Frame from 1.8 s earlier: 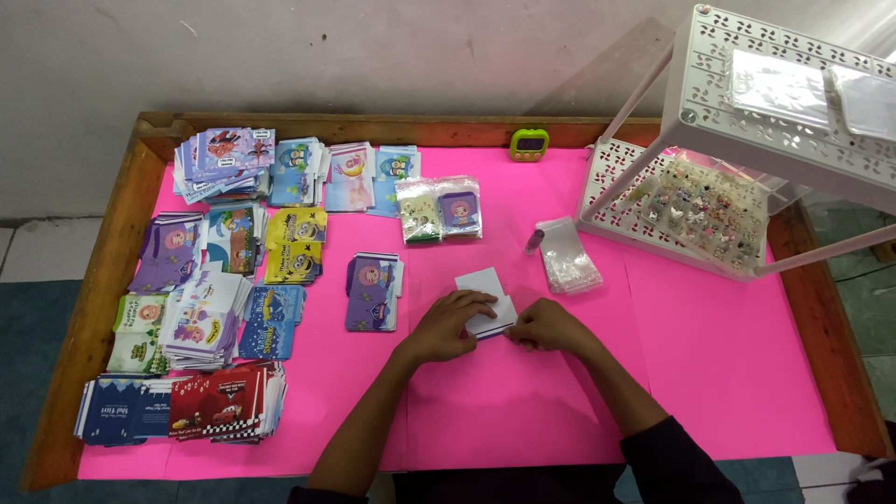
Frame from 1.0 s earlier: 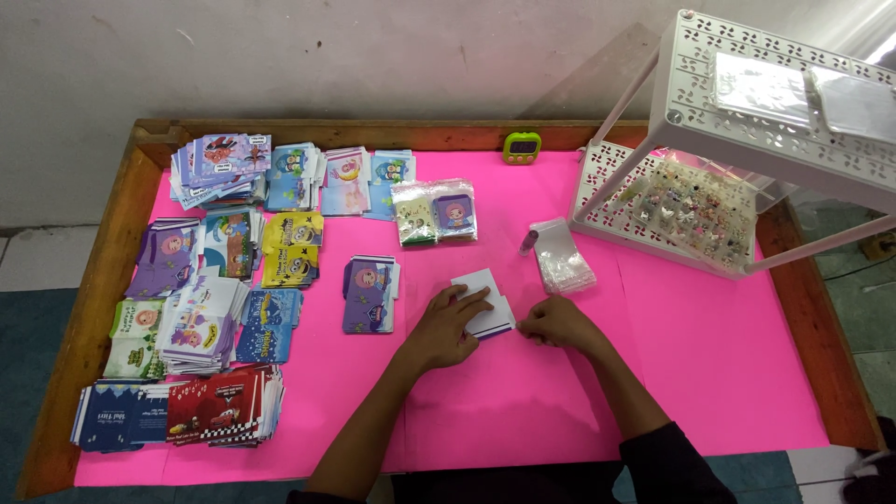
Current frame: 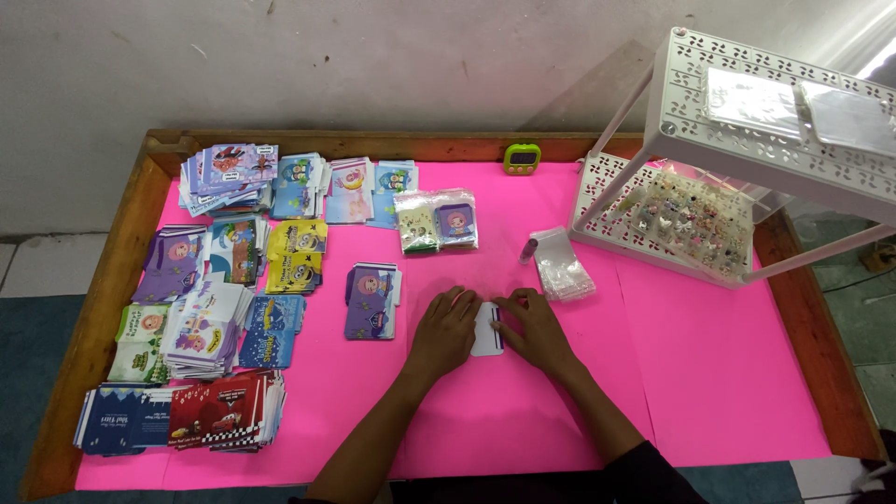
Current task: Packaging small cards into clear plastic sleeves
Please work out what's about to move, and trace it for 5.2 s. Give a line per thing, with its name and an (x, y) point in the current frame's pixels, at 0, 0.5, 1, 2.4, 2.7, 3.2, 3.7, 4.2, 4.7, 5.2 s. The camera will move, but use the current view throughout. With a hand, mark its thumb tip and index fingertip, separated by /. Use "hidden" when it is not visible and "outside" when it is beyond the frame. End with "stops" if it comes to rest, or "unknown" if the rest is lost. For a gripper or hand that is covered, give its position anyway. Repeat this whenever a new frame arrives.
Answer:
left hand: (472, 322)/(479, 302) (475, 321)/(483, 312) (473, 322)/(479, 312) stops
right hand: (496, 323)/(494, 299) (497, 322)/(494, 303) (512, 330)/(488, 303) (518, 325)/(500, 311) (496, 298)/(494, 293) (478, 309)/(487, 317) (499, 307)/(509, 314) (475, 308)/(485, 316) (504, 309)/(513, 314) (501, 309)/(515, 315)

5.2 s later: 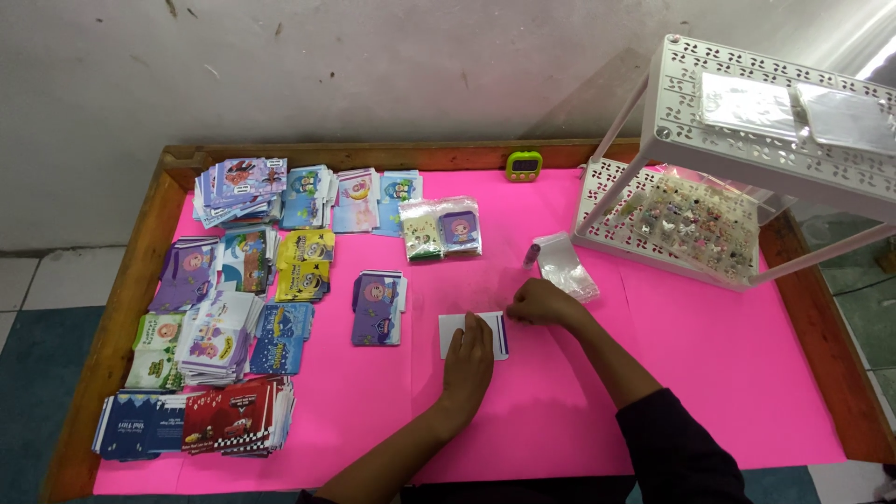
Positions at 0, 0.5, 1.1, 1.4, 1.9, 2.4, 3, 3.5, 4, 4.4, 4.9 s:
purple cartoon card with white back: (473, 335) (485, 342) (516, 289) (513, 289) (500, 283) (495, 293) (504, 296) (496, 294) (497, 296) (498, 299) (503, 308)
left hand: (482, 338)/(481, 323) (477, 320)/(481, 302) (503, 318)/(495, 311) (492, 314)/(490, 315) (486, 309)/(482, 313) (493, 316)/(487, 312) (491, 313)/(493, 310) (482, 310)/(483, 304) (484, 309)/(482, 305) (482, 310)/(483, 307) (486, 315)/(487, 315)
right hand: (505, 315)/(519, 321) (499, 331)/(503, 318) (497, 317)/(502, 324) (505, 308)/(505, 325) (525, 315)/(517, 298) (519, 307)/(514, 294) (507, 315)/(511, 307) (505, 318)/(508, 306) (508, 321)/(509, 311) (509, 328)/(510, 317) (508, 324)/(516, 324)

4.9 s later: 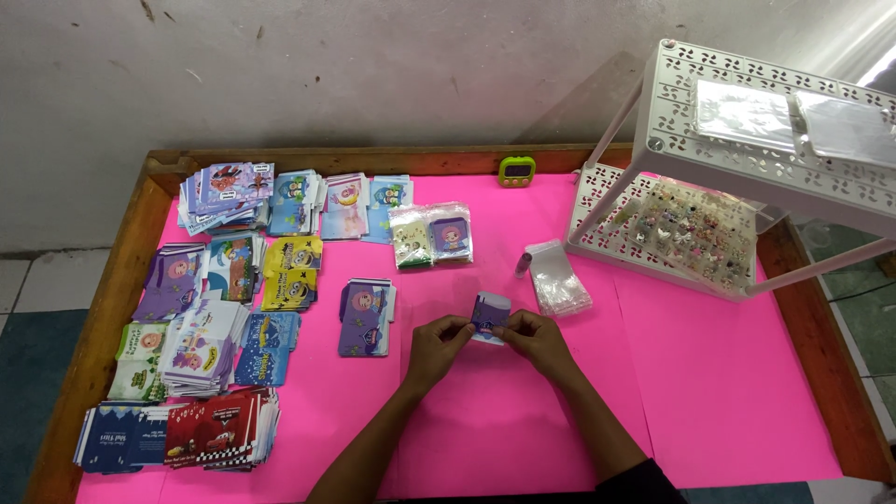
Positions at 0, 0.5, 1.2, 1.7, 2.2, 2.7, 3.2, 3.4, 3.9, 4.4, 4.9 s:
purple cartoon card with white back: (490, 318) (494, 325) (495, 328) (496, 324) (490, 350) (484, 357) (450, 314) (483, 321) (483, 358) (474, 346) (475, 342)
left hand: (472, 325)/(474, 324) (473, 332)/(477, 330) (475, 335)/(479, 333) (474, 332)/(478, 333) (486, 332)/(479, 314) (478, 324)/(478, 330) (436, 300)/(435, 305) (500, 350)/(499, 349) (482, 325)/(478, 323) (461, 313)/(462, 316) (461, 315)/(462, 314)
right hand: (495, 333)/(504, 333) (500, 326)/(510, 333) (506, 320)/(514, 331) (509, 313)/(509, 314) (492, 332)/(488, 327) (487, 337)/(486, 340) (502, 329)/(498, 334) (499, 322)/(491, 322) (485, 335)/(481, 339) (493, 339)/(493, 346) (482, 334)/(478, 325)

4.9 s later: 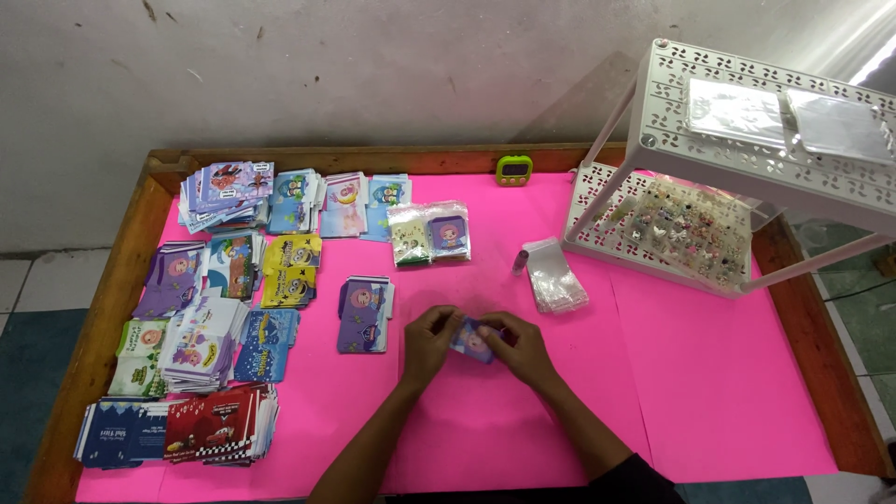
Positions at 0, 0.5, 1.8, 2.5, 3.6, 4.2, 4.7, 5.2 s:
purple cartoon card with white back: (473, 340) (482, 348) (485, 348) (486, 347) (487, 344) (484, 347) (480, 343) (491, 351)
left hand: (459, 313)/(461, 312) (474, 321)/(476, 323) (474, 319)/(475, 321) (471, 318)/(475, 321) (475, 326)/(475, 317) (473, 321)/(473, 323) (466, 316)/(469, 319) (477, 322)/(478, 325)

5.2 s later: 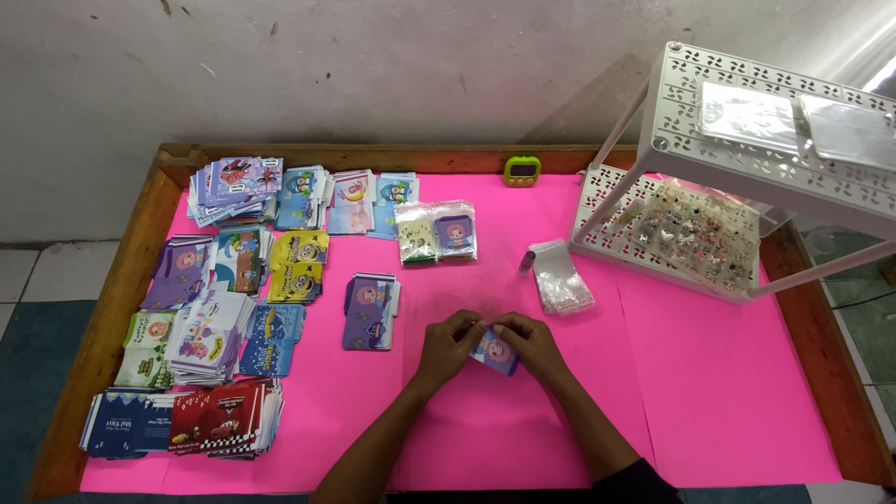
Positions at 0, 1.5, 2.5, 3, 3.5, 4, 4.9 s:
purple cartoon card with white back: (496, 350) (488, 335) (492, 330) (485, 335) (495, 321) (504, 313) (484, 330)
clear plastic sleeve: hidden hidden (490, 294) (453, 291) (453, 291) (459, 306) (474, 299)
left hand: (483, 321)/(484, 325) (474, 317)/(472, 315) (483, 332)/(470, 297) (444, 298)/(434, 281) (444, 296)/(436, 281) (438, 295)/(426, 284) (466, 306)/(454, 292)
right hand: (493, 331)/(490, 330) (517, 313)/(517, 314) (503, 315)/(508, 315) (489, 337)/(498, 317) (507, 314)/(512, 311) (516, 308)/(521, 305) (492, 326)/(499, 320)

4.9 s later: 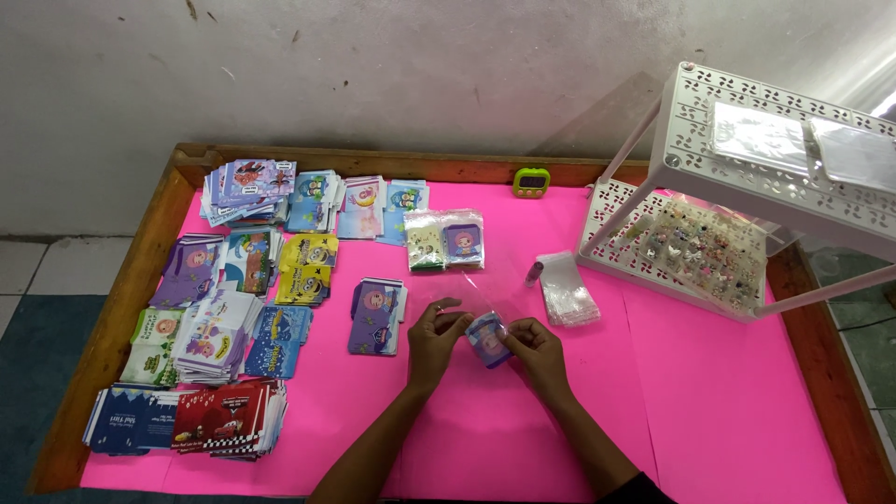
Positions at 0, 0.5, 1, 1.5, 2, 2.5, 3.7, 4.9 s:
purple cartoon card with white back: (489, 339) (479, 322) (487, 317) (494, 318) (494, 316) (486, 335) (494, 319) (493, 338)
clear plastic sleeve: (480, 308) (477, 318) (488, 316) (497, 319) (498, 322) (492, 337) (497, 307) (500, 331)
left hand: (472, 314)/(460, 300) (465, 314)/(451, 296) (486, 325)/(479, 312) (475, 320)/(473, 317) (476, 323)/(476, 320) (464, 324)/(467, 318) (482, 330)/(482, 324) (476, 331)/(475, 324)

